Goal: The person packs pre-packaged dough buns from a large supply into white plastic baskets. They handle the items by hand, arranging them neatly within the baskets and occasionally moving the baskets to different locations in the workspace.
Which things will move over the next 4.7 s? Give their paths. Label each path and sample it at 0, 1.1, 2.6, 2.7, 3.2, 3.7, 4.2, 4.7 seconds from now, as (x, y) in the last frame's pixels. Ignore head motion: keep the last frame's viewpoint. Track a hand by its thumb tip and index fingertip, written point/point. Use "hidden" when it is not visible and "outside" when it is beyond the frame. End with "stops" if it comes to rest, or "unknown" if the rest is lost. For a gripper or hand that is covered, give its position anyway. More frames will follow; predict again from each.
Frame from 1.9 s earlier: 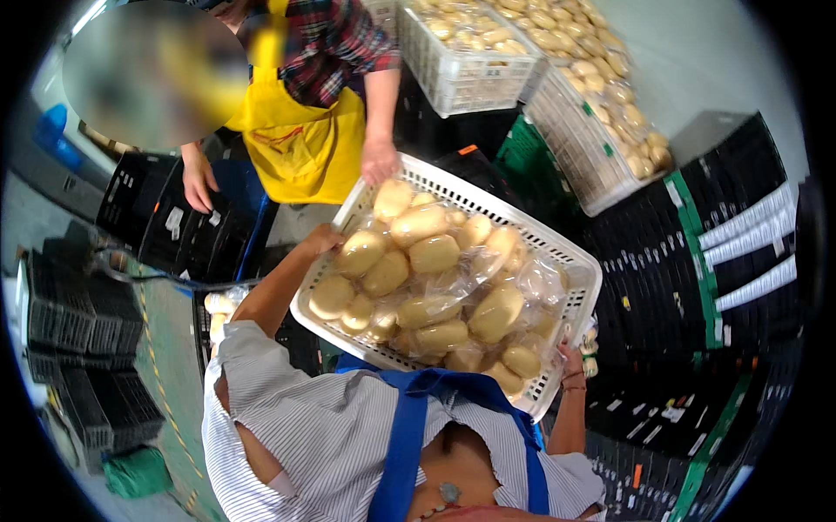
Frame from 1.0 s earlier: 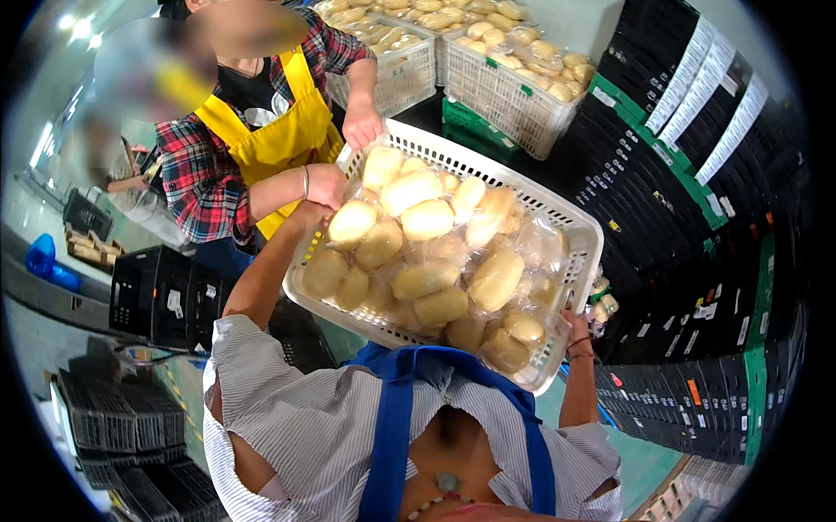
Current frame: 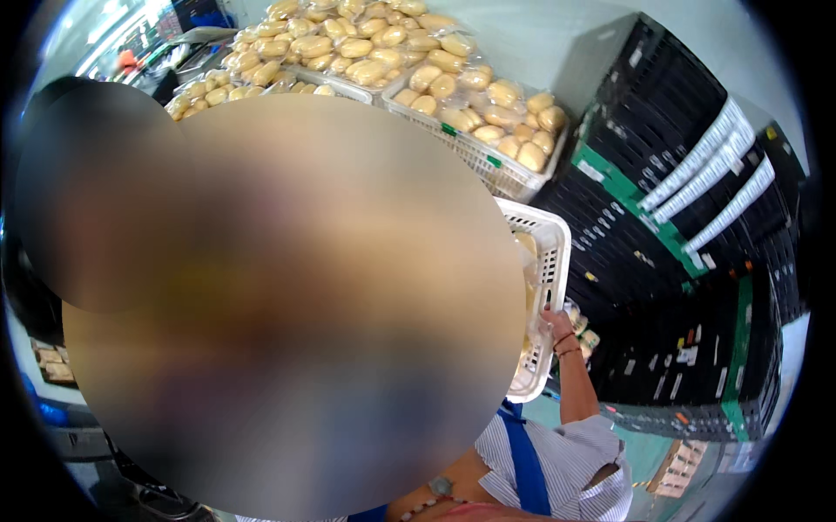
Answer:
white plastic basket full of bagged buns: (529, 281) (404, 257) (395, 234) (393, 231) (404, 247) stops
left hand: (332, 258)/(332, 261) (312, 253)/(312, 253) (351, 398)/(354, 397) (360, 408)/(364, 407) (382, 505)/(389, 503) (367, 482)/(366, 477) (372, 480)/(372, 476) outside
right hand: (543, 313)/(544, 310) (539, 284)/(539, 285) (512, 243)/(508, 244) (507, 241)/(503, 242) (522, 281)/(516, 286) (490, 390)/(486, 387) outside unknown

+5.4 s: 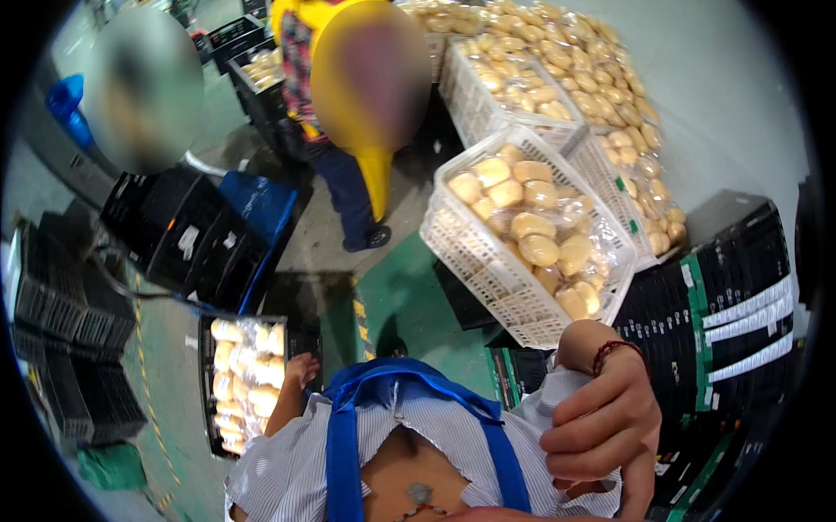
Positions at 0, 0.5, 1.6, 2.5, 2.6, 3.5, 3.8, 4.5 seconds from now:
left hand: (307, 357)/(311, 357) (323, 306)/(328, 312) (532, 329)/(526, 331) outside outside outside outside outside
right hand: (559, 486)/outside (535, 276)/(542, 272) (501, 361)/(495, 362) outside outside unknown

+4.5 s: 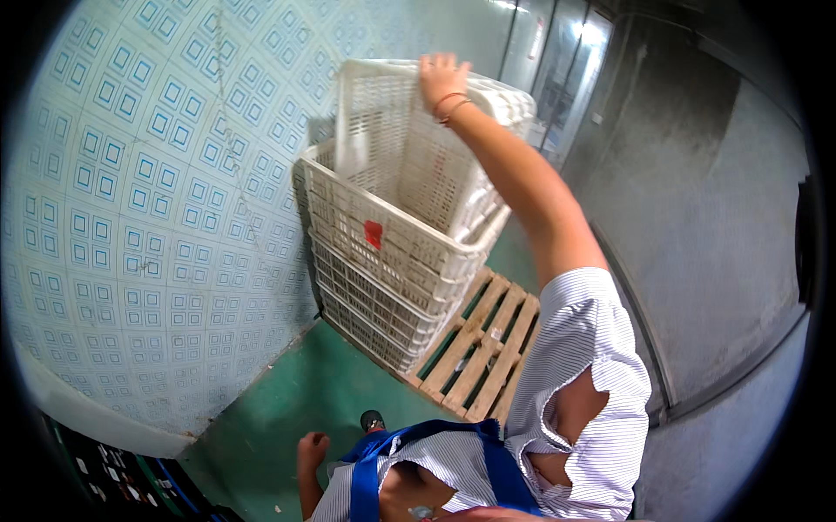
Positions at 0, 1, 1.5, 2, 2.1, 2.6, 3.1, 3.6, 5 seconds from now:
empty white plastic basket: (428, 146) (388, 161) (360, 171) (106, 344) (144, 439) outside hidden hidden hidden
left hand: (326, 438)/(323, 435) (423, 253)/(416, 241) (417, 340)/(391, 320) outside outside outside (551, 476)/(551, 482) outside outside

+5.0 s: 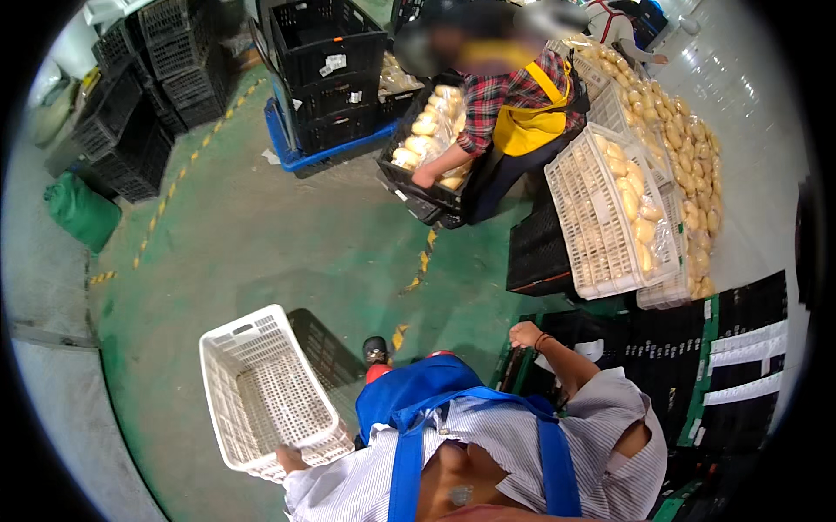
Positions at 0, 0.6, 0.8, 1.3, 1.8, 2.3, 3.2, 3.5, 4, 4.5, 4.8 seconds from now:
empty white plastic basket: (272, 394) (324, 409) (323, 406) (305, 378) stops
left hand: (293, 448)/(284, 445) (345, 480)/(345, 478) (304, 434)/(306, 434) (411, 265)/(412, 267) (401, 240)/(398, 242) (398, 248)/(396, 250) (406, 199)/(406, 199) (410, 160)/(407, 160) (532, 188)/(528, 195) (600, 202)/(586, 218) (605, 219)/(588, 222)
right hand: (507, 338)/(508, 340) (483, 281)/(480, 283) (483, 284)/(481, 286) (571, 286)/(567, 287) (597, 189)/(598, 182) (601, 189)/(605, 182) (599, 199)/(603, 188) (605, 201)/(608, 191) (666, 262)/(670, 259) (655, 293)/(652, 287) (645, 302)/(644, 297)

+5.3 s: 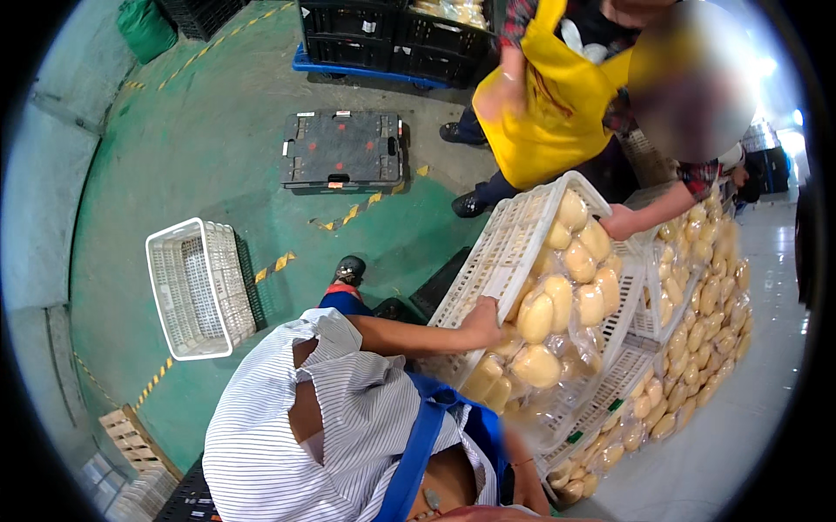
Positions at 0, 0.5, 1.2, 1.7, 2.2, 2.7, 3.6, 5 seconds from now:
white plastic basket full of bagged buns: (542, 311) (537, 291) (383, 258) (366, 264) (353, 230) (389, 266) (397, 254) (396, 275)
empty white plastic basket: (199, 287) (199, 287) (199, 287) (199, 287) (199, 287) (218, 357) (265, 454) (261, 469)
left hand: (501, 331)/(493, 307) (511, 296)/(503, 273) (187, 365)/(187, 361) (173, 459)/(176, 458) (154, 491)/(160, 490) (113, 429)/(121, 426) (193, 323)/(193, 321) (246, 262)/(248, 261)
right hand: (483, 444)/(490, 434) (514, 413)/(517, 404) (301, 348)/(313, 339) (266, 315)/(278, 321) (251, 258)/(253, 268) (256, 273)/(271, 272) (239, 430)/(234, 432) (269, 405)/(266, 407)

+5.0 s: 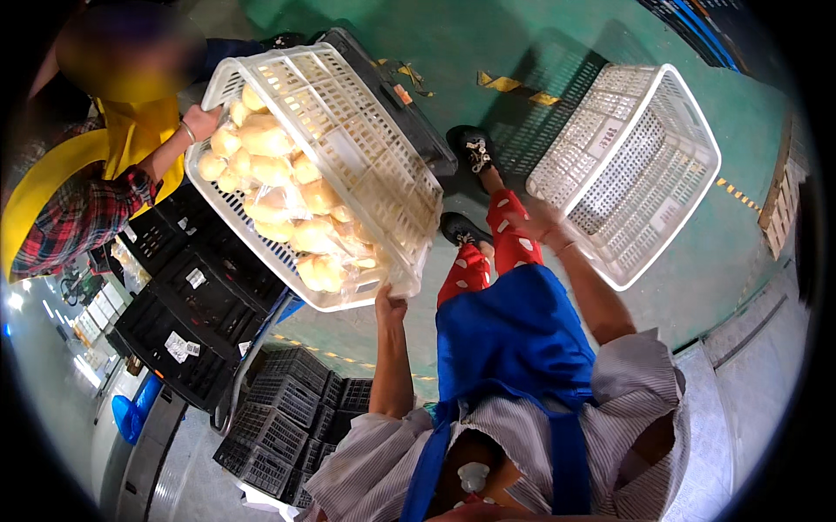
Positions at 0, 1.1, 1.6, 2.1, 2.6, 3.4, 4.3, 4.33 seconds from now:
white plastic basket full of bagged buns: (311, 180) (320, 167) (329, 183) (330, 186) (327, 172) (284, 201) stops
empty white plastic basket: (627, 172) (627, 172) (627, 172) (627, 172) (627, 172) (634, 205) (634, 153) (636, 155)
left hand: (387, 283)/(390, 276) (415, 246)/(419, 239) (411, 258)/(418, 253) (366, 276)/(371, 270) (363, 279)/(370, 275) (390, 319)/(391, 316) (444, 353)/(445, 352) (444, 353)/(446, 350)
right hand: (509, 224)/(523, 215) (438, 231)/(438, 183) (435, 241)/(438, 202) (433, 242)/(441, 207) (450, 238)/(464, 202) (602, 271)/(612, 266) (711, 275)/(710, 264) (713, 275)/(712, 266)

